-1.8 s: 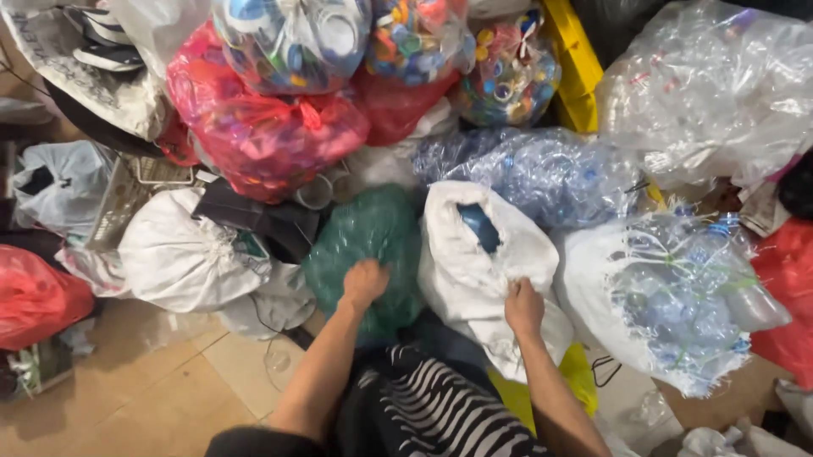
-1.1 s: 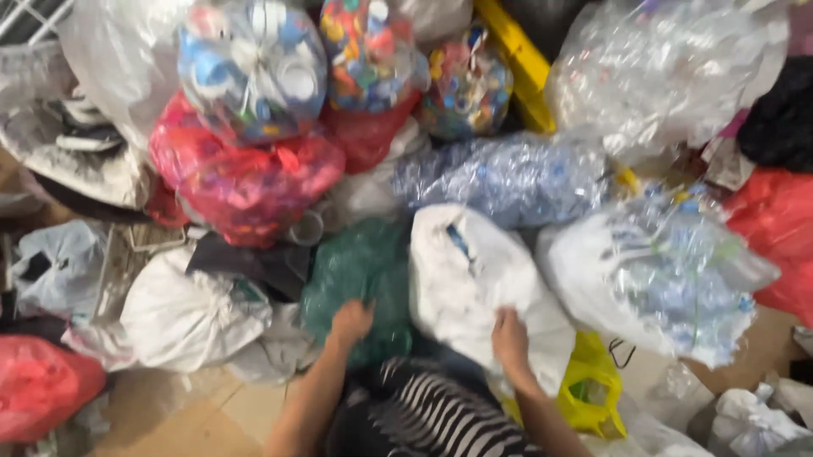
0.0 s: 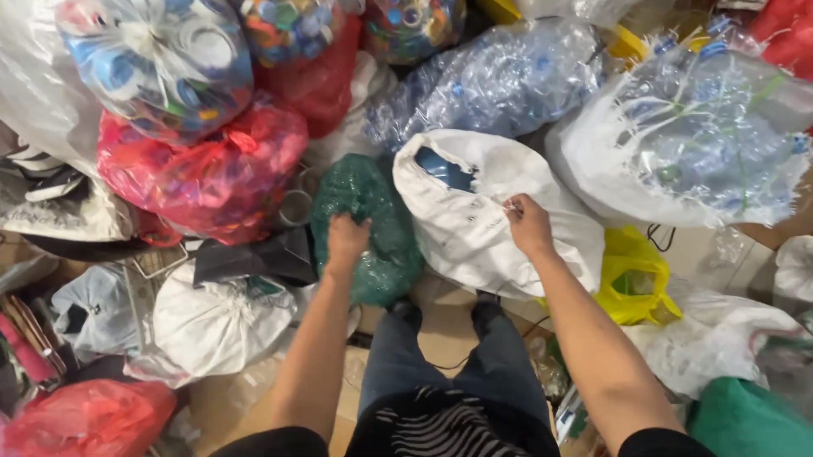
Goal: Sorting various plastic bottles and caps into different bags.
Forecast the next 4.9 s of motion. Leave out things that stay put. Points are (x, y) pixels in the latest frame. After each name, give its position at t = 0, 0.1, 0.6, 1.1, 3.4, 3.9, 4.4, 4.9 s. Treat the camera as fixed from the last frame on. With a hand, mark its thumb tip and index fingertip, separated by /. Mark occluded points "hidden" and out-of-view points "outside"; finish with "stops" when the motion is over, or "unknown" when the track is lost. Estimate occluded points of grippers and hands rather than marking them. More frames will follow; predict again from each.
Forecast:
dark green plastic bag: (365, 228) (367, 231) (401, 250) stops
white woven sack with blue contents: (495, 216) (496, 213) (472, 210) stops
yellow plastic bag: (631, 279) (631, 279) (631, 279) (631, 279) (793, 345) (415, 321) (404, 338) (429, 337)
left hand: (368, 222)/(351, 219) (356, 225)/(341, 225) (468, 276)/(456, 268) (595, 311)/(581, 301) outside/(550, 366) (452, 375)/(387, 355) (358, 382)/(265, 433) (362, 375)/(334, 374)
right hand: (508, 211)/(509, 204) (509, 212)/(510, 204) (620, 270)/(616, 263) (629, 313)/(624, 310) unknown

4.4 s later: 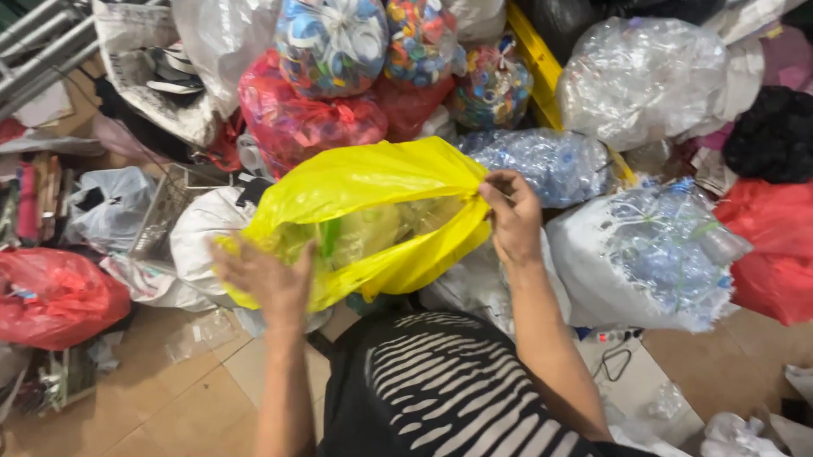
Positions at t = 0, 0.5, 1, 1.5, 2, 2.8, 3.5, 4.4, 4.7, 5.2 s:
yellow plastic bag: (362, 222) (380, 215) (407, 203) (408, 200) (477, 202) (473, 141) (439, 144) (494, 148) (497, 180) (486, 184)
left hand: (310, 246)/(231, 227) (316, 242)/(297, 230) (371, 211)/(382, 193) (376, 198)/(371, 183) (468, 189)/(480, 171) (392, 188)/(376, 169) (425, 236)/(401, 222) (455, 168)/(471, 159) (422, 205)/(432, 216) (510, 254)/(460, 236)
right hand: (482, 189)/(487, 180) (388, 226)/(387, 216) (401, 232)/(399, 208) (572, 289)/(581, 275) (527, 248)/(515, 243) (572, 195)/(556, 186) (497, 165)/(491, 167) (509, 222)/(510, 234) (517, 270)/(519, 270) (557, 278)/(575, 269)

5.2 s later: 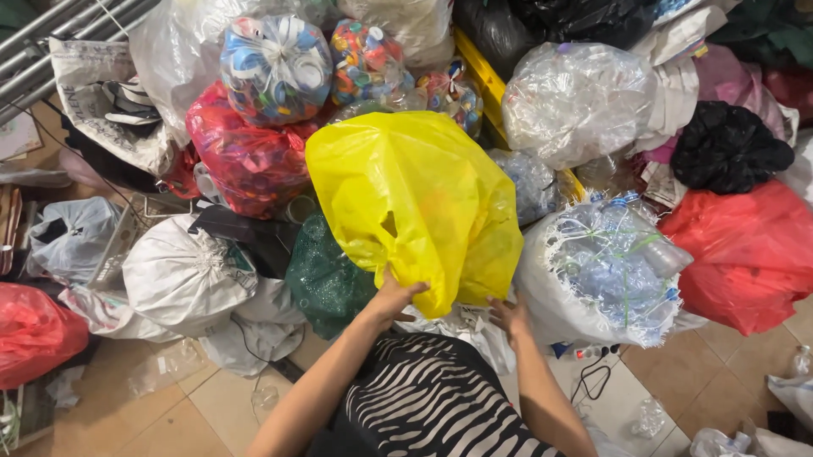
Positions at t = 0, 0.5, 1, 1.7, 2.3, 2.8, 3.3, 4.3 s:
yellow plastic bag: (413, 209) (396, 167) (394, 173) (386, 134) (328, 127) (224, 149) (308, 231) (283, 260)
left hand: (425, 280)/(384, 263) (451, 247)/(409, 204) (346, 136)/(345, 126) (317, 16)/(325, 12) (148, 4)/outside outside/(20, 121) (170, 288)/(158, 284) (257, 213)/(255, 208)
right hand: (489, 299)/(510, 288) (455, 211)/(452, 207) (467, 218)/(468, 207) (458, 173)/(454, 169) (473, 167)/(473, 160) (458, 262)/(454, 256) (381, 220)/(383, 206) (296, 324)/(285, 296)

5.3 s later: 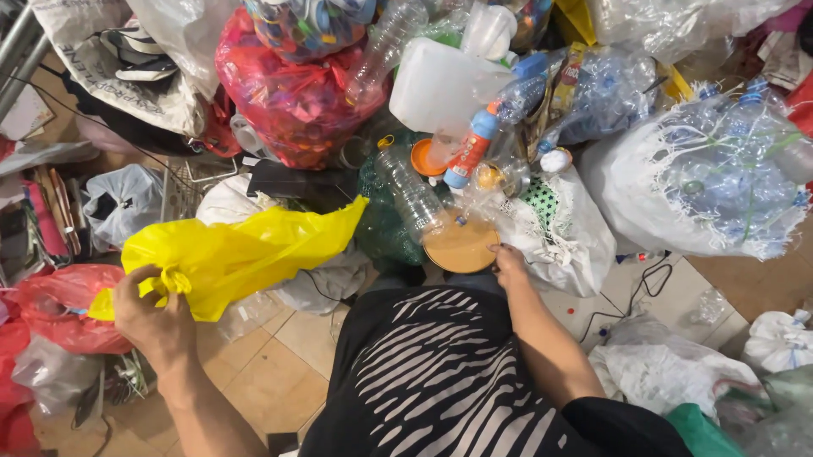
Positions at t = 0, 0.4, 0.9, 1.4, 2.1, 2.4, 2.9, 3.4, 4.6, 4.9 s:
yellow plastic bag: (235, 258) (243, 257) (249, 268) (232, 271) (200, 261) (196, 258) (212, 276) (256, 253) (230, 316) (233, 319)
round brown plate: (461, 242) (467, 214) (469, 152) (477, 178) (382, 212) (341, 225) (341, 242) (317, 268) (264, 227) (281, 220)
left hand: (172, 279)/(150, 273) (183, 268)/(165, 271) (349, 228)/(343, 229) (333, 214)/(325, 214) (271, 207)/(250, 191) (282, 217)/(260, 200) (299, 227)/(276, 209) (249, 233)/(220, 217) (148, 379)/(148, 389) (136, 383)/(154, 407)
right hand: (487, 246)/(488, 246) (499, 214)/(499, 208) (517, 169)/(521, 165) (519, 205)/(516, 202) (411, 221)/(402, 204) (402, 223)/(399, 219) (397, 232)/(392, 224) (408, 239)/(400, 229) (471, 229)/(463, 212) (474, 227)/(468, 221)

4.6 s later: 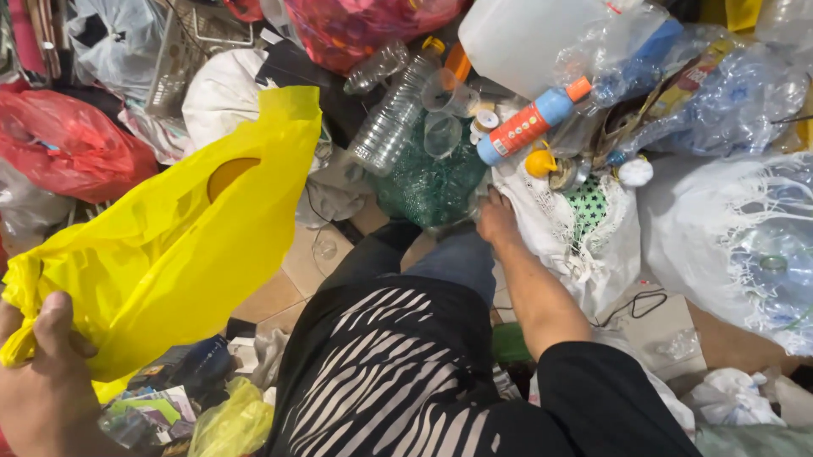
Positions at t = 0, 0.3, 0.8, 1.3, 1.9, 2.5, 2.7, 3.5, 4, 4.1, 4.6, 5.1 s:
yellow plastic bag: (178, 248) (184, 246) (202, 223) (215, 289) (330, 306) (362, 310) (330, 309) (345, 375) (345, 426) (339, 420) (283, 449) (234, 314)
round brown plate: (234, 179) (263, 168) (269, 155) (282, 217) (340, 260) (362, 258) (336, 259) (374, 316) hidden hidden hidden hidden
clear glass bottle: (467, 213) (466, 205) (464, 203) (414, 147) (479, 198) (460, 194) (449, 193) (546, 189) (660, 227) (518, 251) hidden hidden
left hand: (53, 303)/(56, 308) (43, 297)/(66, 321) (92, 283)/(89, 273) (278, 287)/(240, 272) (343, 339)/(315, 323) (337, 345)/(317, 329) (310, 357)/(292, 346) (295, 399)/(297, 381) (457, 338)/(411, 302) (464, 338)/(420, 302) (352, 395)/(351, 370) (267, 313)/(254, 277)
right hand: (482, 215)/(481, 194) (485, 216)/(481, 207) (486, 205)/(491, 193) (530, 186)/(526, 157) (523, 227)/(515, 214) (491, 212)/(495, 185) (482, 214)/(487, 179) (560, 186)/(568, 166) (703, 248)/(711, 183) (608, 255)/(606, 203) (431, 260)/(422, 231) (449, 215)/(450, 193)

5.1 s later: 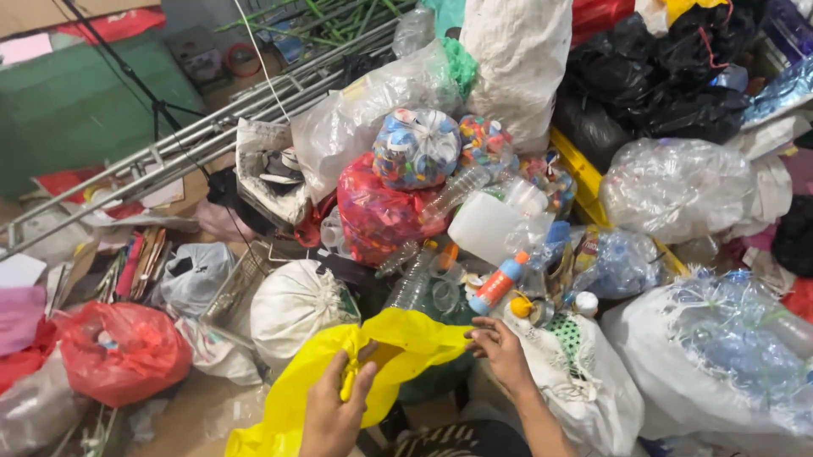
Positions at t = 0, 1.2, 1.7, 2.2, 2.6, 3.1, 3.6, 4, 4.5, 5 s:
yellow plastic bag: (343, 374) (370, 326) (385, 295) (387, 285) (383, 296) (381, 305) (372, 308) (356, 304) (361, 301) (372, 287)
round brown plate: hidden hidden hidden hidden (405, 274) (405, 287) (396, 292) hidden hidden hidden
small clear jar: hidden hidden hidden (524, 257) (524, 257) (524, 259) (505, 222) (391, 288) hidden hidden
left hand: (371, 365)/(357, 349) (441, 309)/(415, 290) (434, 286)/(411, 269) (417, 281)/(393, 265) (402, 300)/(376, 282) (382, 314)/(360, 296) (364, 308)/(349, 313) (354, 297)/(340, 303) (339, 301)/(327, 304) (353, 298)/(341, 296)
right hand: (475, 333)/(472, 321) (501, 327)/(506, 315) (524, 312)/(523, 308) (532, 284)/(541, 275) (512, 281)/(532, 266) (519, 274)/(525, 266) (502, 257)/(504, 250) (413, 310)/(408, 307) (481, 302)/(483, 298) (496, 287)/(528, 281)

